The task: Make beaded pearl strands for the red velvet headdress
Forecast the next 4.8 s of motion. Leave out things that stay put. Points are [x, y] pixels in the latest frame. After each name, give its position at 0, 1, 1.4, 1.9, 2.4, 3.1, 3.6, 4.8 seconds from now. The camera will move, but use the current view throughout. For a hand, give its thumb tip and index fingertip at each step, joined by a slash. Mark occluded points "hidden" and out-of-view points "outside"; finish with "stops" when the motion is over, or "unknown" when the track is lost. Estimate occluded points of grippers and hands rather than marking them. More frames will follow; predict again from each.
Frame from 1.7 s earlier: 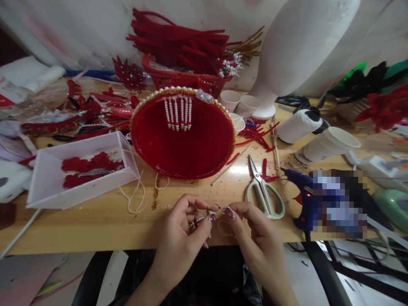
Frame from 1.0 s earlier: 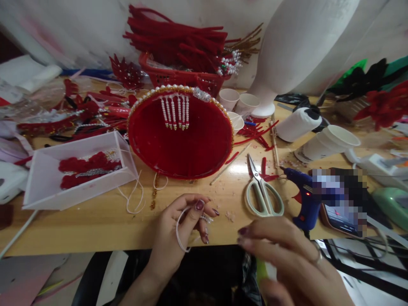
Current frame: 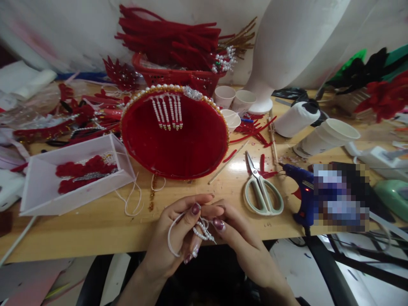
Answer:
pearl bead strand on white thread: [203, 230] [207, 214] [207, 214] [209, 211] [206, 208] [205, 214] [203, 216] [206, 209]
left hand: [204, 206]/[210, 200] [198, 206]/[199, 182] [196, 213]/[205, 211] [197, 218]/[207, 214] [195, 215]/[205, 211] [199, 201]/[203, 206] [202, 203]/[204, 207] [202, 203]/[207, 214]
right hand: [210, 220]/[205, 225] [205, 212]/[205, 219] [206, 214]/[207, 219] [209, 211]/[208, 216] [212, 207]/[210, 211] [210, 216]/[199, 214] [206, 209]/[202, 222] [205, 209]/[204, 215]

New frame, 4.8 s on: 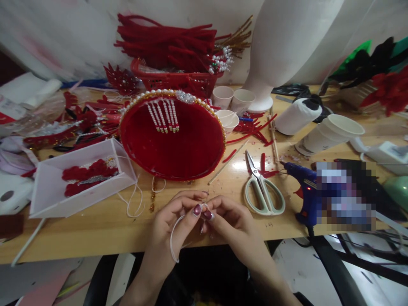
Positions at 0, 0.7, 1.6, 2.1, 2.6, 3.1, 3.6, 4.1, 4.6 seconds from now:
pearl bead strand on white thread: [204, 210] [211, 215] [208, 207] [205, 208] [201, 209] [201, 211] [204, 212] [201, 218] [203, 227]
left hand: [200, 204]/[205, 214] [205, 214]/[213, 229] [195, 214]/[203, 216] [196, 208]/[205, 209] [190, 205]/[198, 210] [191, 202]/[196, 211] [195, 203]/[199, 214] [192, 204]/[197, 214] [197, 209]/[192, 222]
right hand: [203, 210]/[203, 216] [211, 210]/[209, 207] [217, 201]/[205, 197] [212, 201]/[203, 197] [206, 208]/[205, 209] [205, 215]/[199, 213] [212, 205]/[210, 221] [206, 210]/[212, 231] [206, 212]/[210, 229]

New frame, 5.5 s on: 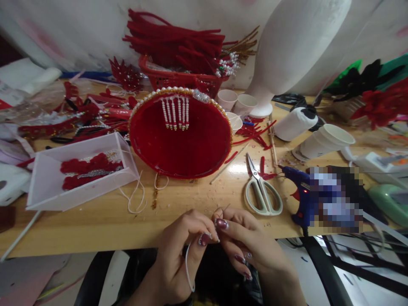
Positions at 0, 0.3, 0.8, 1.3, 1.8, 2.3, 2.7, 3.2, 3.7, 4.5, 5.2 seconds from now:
pearl bead strand on white thread: [215, 229] [216, 229] [211, 213] [210, 205] [217, 207] [219, 202] [212, 203] [213, 211] [211, 218] [219, 221] [215, 227]
left hand: [203, 230]/[216, 240] [216, 247]/[226, 252] [216, 234]/[221, 244] [211, 221]/[223, 231] [217, 234]/[224, 232] [209, 223]/[217, 230] [194, 210]/[192, 229] [222, 186]/[220, 199] [218, 185]/[199, 199] [204, 185]/[201, 175] [209, 218]/[214, 216]
right hand: [214, 219]/[216, 233] [215, 225]/[214, 233] [216, 216]/[216, 223] [212, 198]/[222, 221] [223, 199]/[221, 215] [218, 197]/[210, 217] [215, 198]/[216, 214] [217, 219]/[216, 231] [222, 221]/[223, 232] [224, 203]/[224, 230] [223, 221]/[222, 232]

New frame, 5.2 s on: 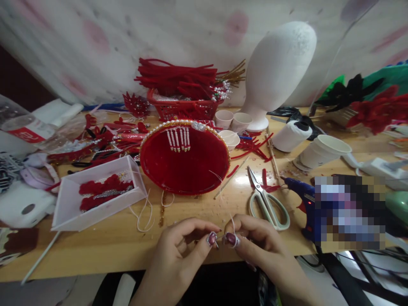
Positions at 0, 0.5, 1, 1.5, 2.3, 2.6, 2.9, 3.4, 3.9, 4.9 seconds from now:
pearl bead strand on white thread: [220, 243] [227, 247] [234, 256] [232, 237] [226, 230] [228, 230] [226, 232] [230, 235] [229, 234] [232, 236]
left hand: [213, 234]/[219, 232] [217, 241]/[227, 219] [220, 247]/[237, 254] [211, 236]/[229, 227] [208, 233]/[221, 224] [208, 233]/[220, 222] [208, 235]/[220, 228] [211, 238]/[220, 233] [210, 236]/[219, 232] [211, 238]/[223, 245]
right hand: [225, 236]/[227, 248] [223, 250]/[227, 256] [229, 261]/[235, 265] [225, 234]/[228, 246] [225, 231]/[214, 234] [224, 230]/[214, 232] [222, 232]/[212, 235] [219, 236]/[216, 238] [224, 236]/[215, 234] [227, 237]/[219, 239]

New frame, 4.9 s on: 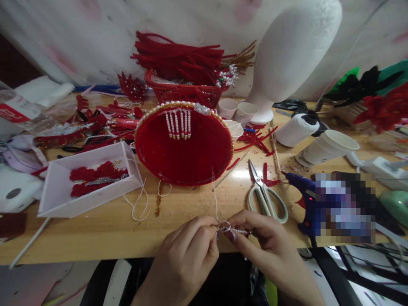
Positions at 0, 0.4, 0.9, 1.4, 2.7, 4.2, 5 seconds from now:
pearl bead strand on white thread: [231, 229] [232, 236] [231, 236] [229, 234] [223, 222] [227, 219] [243, 207]
left hand: [209, 231]/[220, 238] [212, 242]/[225, 253] [212, 235]/[222, 246] [210, 234]/[225, 237] [205, 222]/[218, 221] [214, 232]/[217, 227] [179, 218]/[181, 224]
right hand: [225, 230]/[217, 232] [227, 237]/[224, 240] [230, 234]/[221, 236] [227, 231]/[225, 240] [227, 219]/[218, 223] [239, 208]/[231, 211] [251, 200]/[246, 206]

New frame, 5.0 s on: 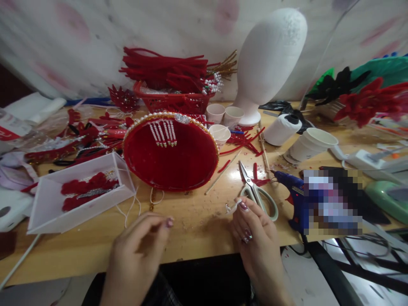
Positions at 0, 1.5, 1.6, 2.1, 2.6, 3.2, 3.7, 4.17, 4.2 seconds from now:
pearl bead strand on white thread: [232, 208] [208, 226] [211, 214] [212, 219] [212, 225] [200, 223] [199, 223] [199, 228] [199, 229]
left hand: [171, 223]/[173, 229] [202, 213]/[211, 212] [201, 213]/[211, 217] [200, 213]/[208, 214] [201, 220]/[210, 224] [186, 215]/[192, 227] [185, 213]/[188, 237] [181, 219]/[183, 246] [180, 219]/[181, 247]
right hand: [239, 201]/[235, 207] [223, 202]/[220, 204] [222, 202]/[219, 203] [210, 211]/[203, 212] [209, 212]/[202, 214] [205, 220]/[199, 228] [203, 219]/[197, 225] [200, 223]/[194, 227] [199, 223]/[193, 228]

